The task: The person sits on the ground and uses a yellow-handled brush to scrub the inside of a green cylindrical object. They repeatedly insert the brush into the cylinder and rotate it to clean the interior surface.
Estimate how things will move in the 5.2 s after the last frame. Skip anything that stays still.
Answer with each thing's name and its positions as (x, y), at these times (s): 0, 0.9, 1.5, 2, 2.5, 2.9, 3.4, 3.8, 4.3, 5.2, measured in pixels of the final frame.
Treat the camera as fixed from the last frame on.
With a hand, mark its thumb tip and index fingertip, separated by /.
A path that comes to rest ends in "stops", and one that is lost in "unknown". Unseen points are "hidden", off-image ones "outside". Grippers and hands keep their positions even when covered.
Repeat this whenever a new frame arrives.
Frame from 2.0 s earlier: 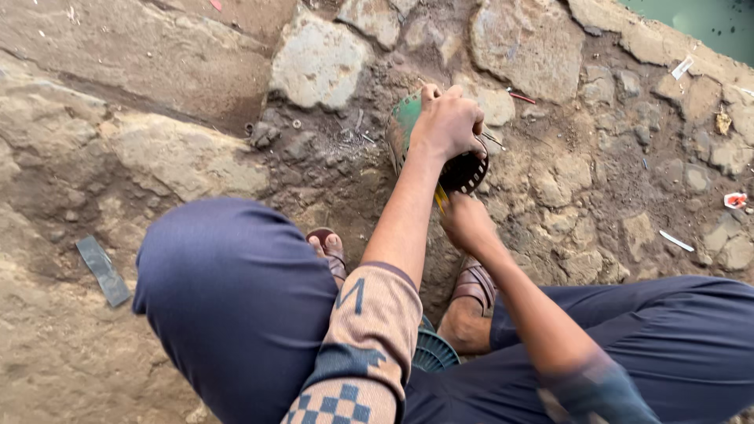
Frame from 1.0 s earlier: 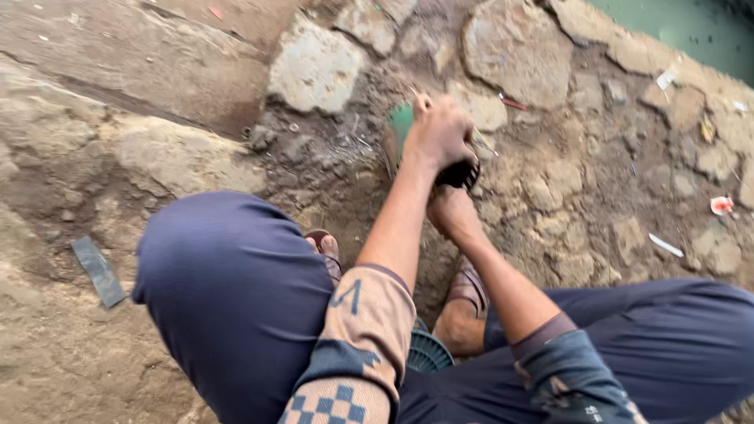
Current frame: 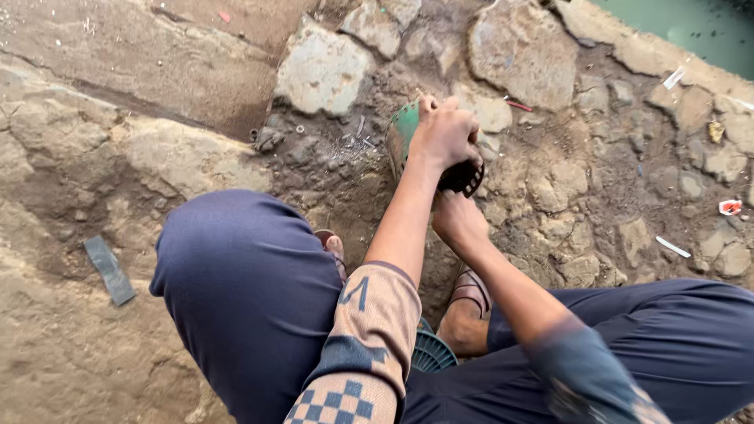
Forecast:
yellow and black hacksaw blade: hidden hidden (434, 222) (438, 215) (442, 207) (446, 201) (475, 207) (443, 200) hidden hidden
right hand: (441, 211)/(444, 216) (439, 235)/(443, 234) (428, 246)/(433, 245) (446, 219)/(447, 223) (443, 217)/(449, 218) (454, 219)/(460, 223) (490, 236)/(491, 214) (454, 217)/(457, 210) (449, 210)/(456, 211) (431, 215)/(440, 217)

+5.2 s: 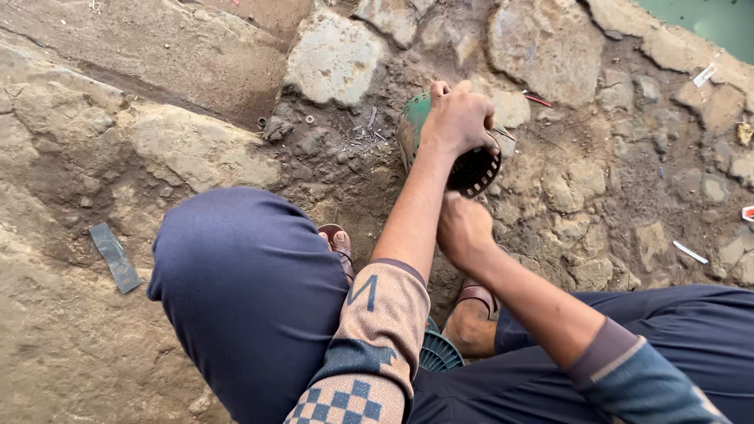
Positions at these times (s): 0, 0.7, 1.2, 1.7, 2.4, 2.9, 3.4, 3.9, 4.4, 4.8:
yellow and black hacksaw blade: hidden hidden hidden (470, 237) (502, 239) (481, 224) (462, 214) (459, 225) (460, 222) (455, 232)
left hand: (499, 152)/(490, 127) (490, 148)/(488, 124) (492, 140)/(491, 126) (494, 142)/(487, 129) (496, 148)/(484, 122) (496, 150)/(486, 126) (492, 151)/(486, 127) (485, 140)/(476, 126) (490, 144)/(486, 130) (490, 148)/(486, 132)
right hand: (441, 210)/(450, 213) (468, 202)/(470, 205) (464, 204)/(467, 206) (444, 190)/(453, 203) (489, 227)/(500, 252) (469, 217)/(482, 240) (448, 193)/(455, 213) (445, 203)/(455, 220) (450, 206)/(457, 220) (441, 203)/(450, 212)

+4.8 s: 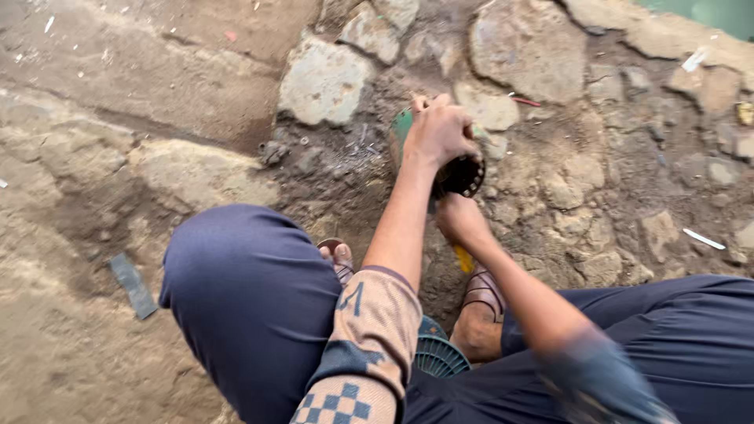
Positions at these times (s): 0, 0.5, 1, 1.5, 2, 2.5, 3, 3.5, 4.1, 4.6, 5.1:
yellow and black hacksaw blade: (454, 236) (447, 230) (462, 218) (459, 212) (459, 217) (457, 218) (448, 220) (456, 231) (441, 235) (459, 238) hidden
right hand: (437, 209)/(447, 216) (438, 217)/(443, 224) (447, 213)/(453, 225) (440, 201)/(449, 218) (440, 204)/(447, 222) (442, 212)/(450, 228) (433, 205)/(440, 224) (440, 217)/(452, 237) (427, 210)/(435, 218) (442, 224)/(452, 229) (445, 214)/(447, 220)

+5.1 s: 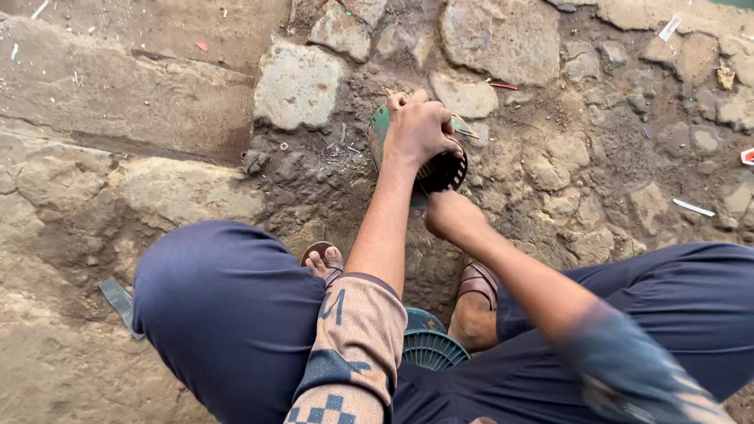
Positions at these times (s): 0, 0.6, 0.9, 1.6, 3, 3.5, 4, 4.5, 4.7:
green perforated metal cylinder: (418, 151) (420, 152) (419, 150) (422, 158) (424, 168) (419, 161) stops
yellow and black hacksaw blade: hidden hidden hidden (482, 241) (469, 233) (457, 231) (450, 233) (450, 231) (445, 241)
left hand: (460, 151)/(450, 134) (461, 150)/(450, 131) (463, 158)/(450, 134) (464, 139)/(453, 120) (431, 130)/(411, 97) (432, 132)/(415, 99) (430, 132)/(411, 101) (441, 130)/(418, 102) (442, 131)/(418, 99)
right hand: (435, 211)/(438, 217) (442, 228)/(443, 231) (441, 212)/(443, 217) (494, 266)/(498, 253) (469, 235)/(467, 202) (458, 234)/(449, 204) (451, 236)/(445, 209) (448, 220)/(443, 215) (436, 220)/(435, 223)

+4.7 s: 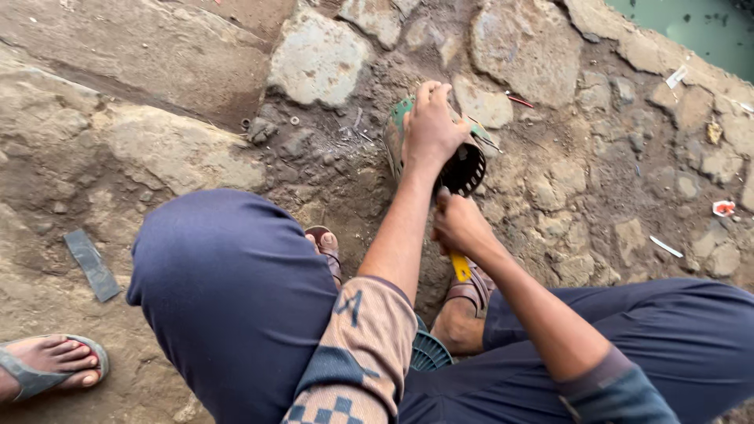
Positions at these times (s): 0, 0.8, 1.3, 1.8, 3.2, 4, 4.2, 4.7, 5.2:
yellow and black hacksaw blade: (449, 234) (451, 234) (466, 229) (490, 238) hidden (496, 232) (486, 213) (478, 213) (486, 213)
left hand: (466, 123)/(447, 86) (468, 124)/(453, 89) (470, 121)/(452, 88) (467, 118)/(450, 88) (462, 118)/(448, 87) (447, 92)/(435, 64) (441, 90)/(428, 59) (444, 94)/(430, 58) (445, 95)/(434, 61)
right hand: (444, 212)/(440, 215) (439, 195)/(432, 182) (463, 222)/(452, 201) (498, 246)/(473, 221) (436, 197)/(438, 198) (505, 241)/(501, 209) (495, 222)/(488, 191) (495, 233)/(480, 202) (503, 230)/(486, 200)

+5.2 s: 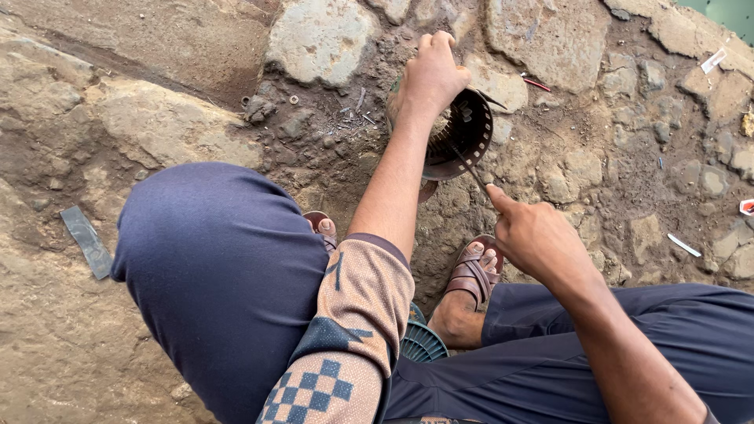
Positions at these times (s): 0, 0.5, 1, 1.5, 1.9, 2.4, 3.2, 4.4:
green perforated metal cylinder: (442, 130) (444, 129) (439, 125) (441, 122) (441, 122) (448, 119) (453, 124) (458, 127)
yellow and black hacksaw blade: (491, 198) (493, 192) (469, 235) (475, 228) (498, 234) (499, 253) (478, 211) (460, 217)
left hand: (455, 77)/(445, 41) (457, 75)/(447, 39) (464, 62)/(449, 46) (458, 81)/(451, 43) (463, 80)/(455, 46) (483, 90)/(486, 61) (498, 106)/(501, 72) (494, 79)/(498, 81)
right hand: (507, 216)/(492, 185) (511, 212)/(497, 182) (460, 180)/(463, 188) (464, 180)/(470, 191) (479, 187)/(486, 197) (479, 238)/(484, 231) (477, 215)/(484, 178) (461, 199)/(461, 200)

